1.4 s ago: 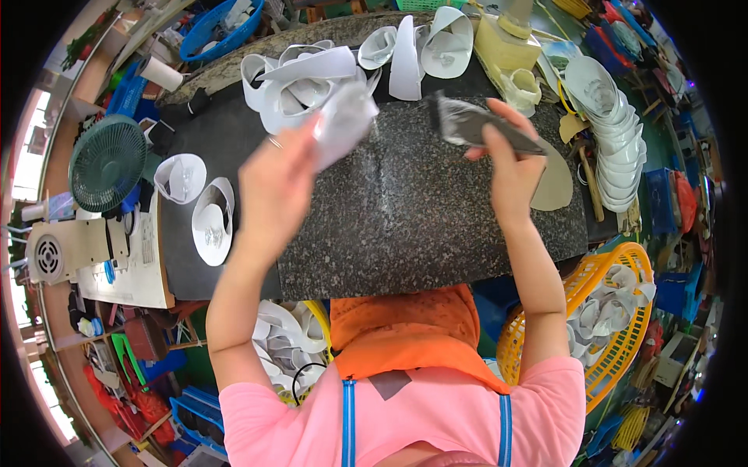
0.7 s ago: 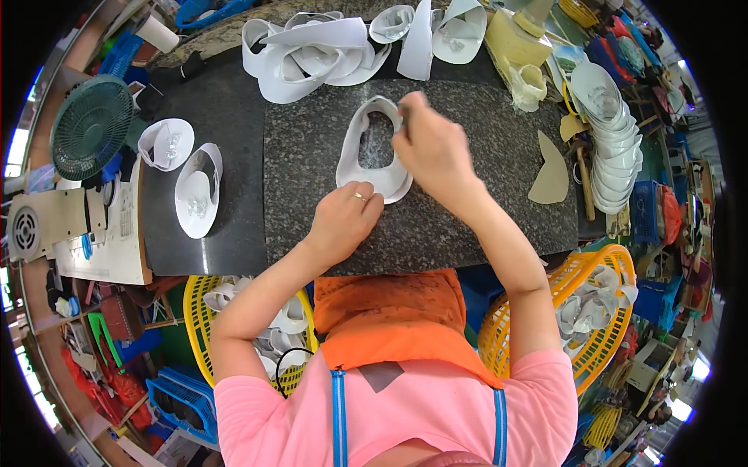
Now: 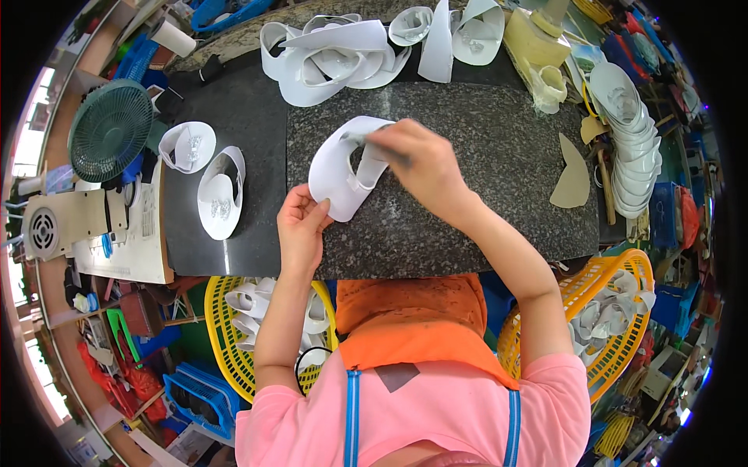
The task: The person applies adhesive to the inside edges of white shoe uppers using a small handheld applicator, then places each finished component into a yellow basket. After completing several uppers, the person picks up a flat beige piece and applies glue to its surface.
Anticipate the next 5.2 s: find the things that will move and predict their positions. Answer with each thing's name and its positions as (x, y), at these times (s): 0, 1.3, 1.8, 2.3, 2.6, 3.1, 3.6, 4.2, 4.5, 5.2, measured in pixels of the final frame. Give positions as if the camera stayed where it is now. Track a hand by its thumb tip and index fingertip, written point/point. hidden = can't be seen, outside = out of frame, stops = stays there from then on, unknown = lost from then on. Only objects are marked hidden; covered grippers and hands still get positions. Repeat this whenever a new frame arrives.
dark flat glue brush: (380, 148) (443, 188) (453, 197) (441, 201) (571, 119) (558, 79) (466, 136) (388, 180) (382, 186) (385, 161)
white shoe upper: (348, 167) (222, 313) (251, 291) (250, 295) (250, 299) hidden hidden hidden hidden hidden
white shoe upper: (221, 193) (221, 193) (221, 193) (221, 193) (221, 172) (388, 144) (384, 161) (378, 160) stops
left hand: (326, 202)/(321, 188) (226, 335)/(220, 330) (274, 294)/(276, 293) (249, 227)/(234, 184) (221, 207)/(222, 191) (387, 187)/(387, 165) (366, 210)/(373, 191) (363, 210)/(361, 206) (362, 209)/(360, 205) (364, 207)/(369, 197)
right hand: (387, 155)/(379, 141) (451, 190)/(448, 173) (459, 200)/(458, 184) (447, 203)/(443, 190) (560, 123)/(560, 124) (565, 85)/(564, 75) (478, 136)/(466, 122) (412, 178)/(387, 176) (404, 186)/(384, 182) (405, 164)/(387, 154)

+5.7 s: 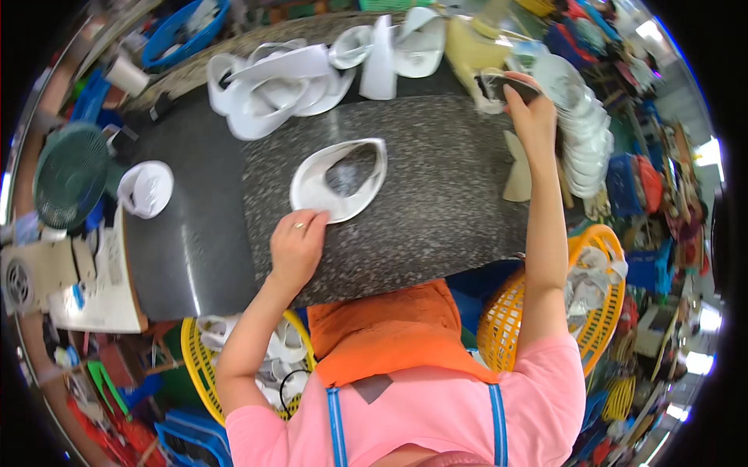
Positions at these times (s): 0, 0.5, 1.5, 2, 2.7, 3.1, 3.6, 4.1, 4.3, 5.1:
dark flat glue brush: (508, 89) (508, 81) (359, 209) (360, 162) (459, 125) (355, 180) (463, 100) (499, 78) (506, 78) (369, 196)
white shoe upper: (338, 180) (343, 171) (309, 186) (336, 145) (324, 172) (320, 180) (310, 205) (321, 186) (315, 197) (301, 212)
left hand: (320, 228)/(325, 214) (299, 209)/(301, 202) (294, 164)/(301, 154) (325, 105)/(326, 106) (333, 220)/(343, 201) (338, 233)/(340, 225) (270, 221)/(262, 212) (279, 218)/(271, 211) (286, 229)/(278, 224) (287, 240)/(277, 221)
right hand: (502, 94)/(502, 80) (517, 84)/(515, 73) (376, 210)/(356, 196) (368, 159)/(364, 151) (460, 126)/(456, 107) (357, 176)/(349, 161) (474, 100)/(469, 88) (502, 77)/(499, 70) (512, 84)/(512, 72) (376, 206)/(361, 192)

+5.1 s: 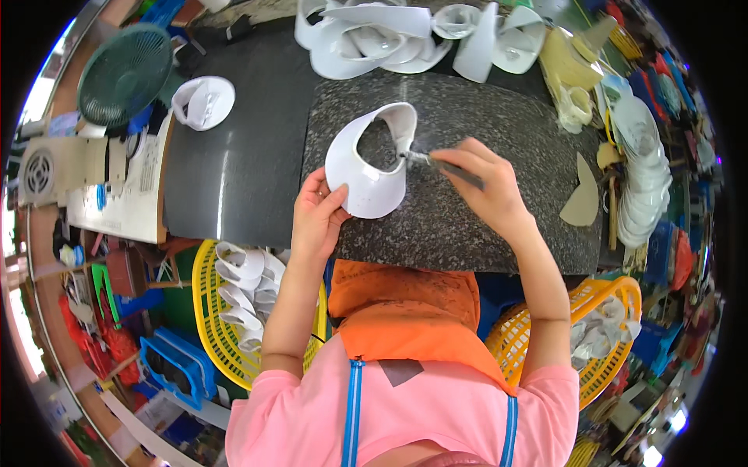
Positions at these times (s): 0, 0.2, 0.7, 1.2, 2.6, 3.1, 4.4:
dark flat glue brush: (444, 167) (454, 165) (469, 170) (496, 181) (519, 187) (527, 193) (469, 134)
white shoe upper: (370, 161) (282, 207) (226, 318) (211, 346) (231, 329) (214, 350) hidden
white shoe upper: (203, 103) (203, 103) (203, 103) (203, 103) (203, 103) (209, 100) (415, 137)
left hand: (344, 186)/(338, 165) (257, 228)/(253, 208) (221, 326)/(214, 320) (219, 356)/(209, 356) (227, 335)/(229, 338) (213, 92)/(210, 91) (390, 184)/(397, 166)
right hand: (447, 179)/(437, 160) (456, 174)/(446, 153) (480, 172)/(473, 154) (500, 184)/(501, 163) (524, 195)/(523, 176) (530, 198)/(530, 182) (476, 142)/(468, 132)

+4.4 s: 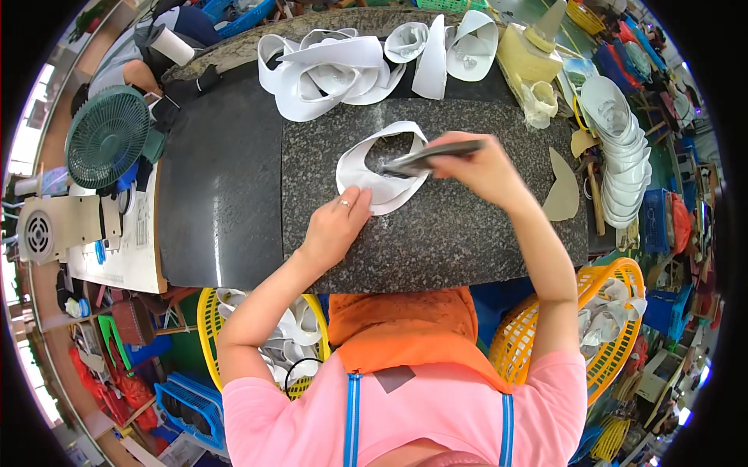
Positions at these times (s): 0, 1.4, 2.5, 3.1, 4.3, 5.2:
dark flat glue brush: (430, 156) (392, 163) (560, 92) (401, 193) (412, 150) (548, 125)
white shoe upper: (381, 168) (371, 171) (398, 145) (373, 173) (390, 138) (362, 177)
left hand: (366, 216)/(368, 198) (372, 222)/(373, 207) (335, 172)/(337, 166) (335, 196)/(334, 187) (383, 101)/(390, 97) (351, 226)/(356, 216)
right hand: (438, 163)/(430, 154) (400, 166)/(400, 161) (560, 92)/(568, 93) (412, 194)/(400, 179) (418, 156)/(409, 141) (554, 119)/(548, 115)

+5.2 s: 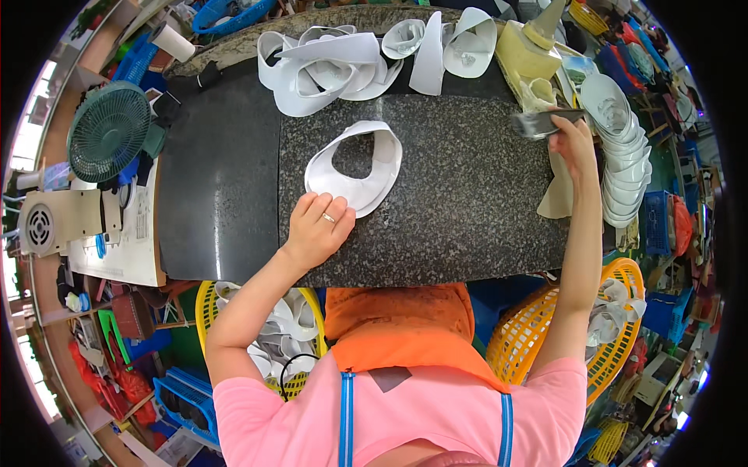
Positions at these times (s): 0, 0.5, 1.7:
dark flat glue brush: (546, 121) (391, 167) (332, 217)
white shoe upper: (354, 169) (354, 167) (307, 184)
left hand: (346, 220)/(351, 210) (347, 219)/(348, 214) (275, 203)/(269, 192)
right hand: (552, 115)/(547, 112) (403, 176)/(390, 172) (345, 211)/(330, 203)

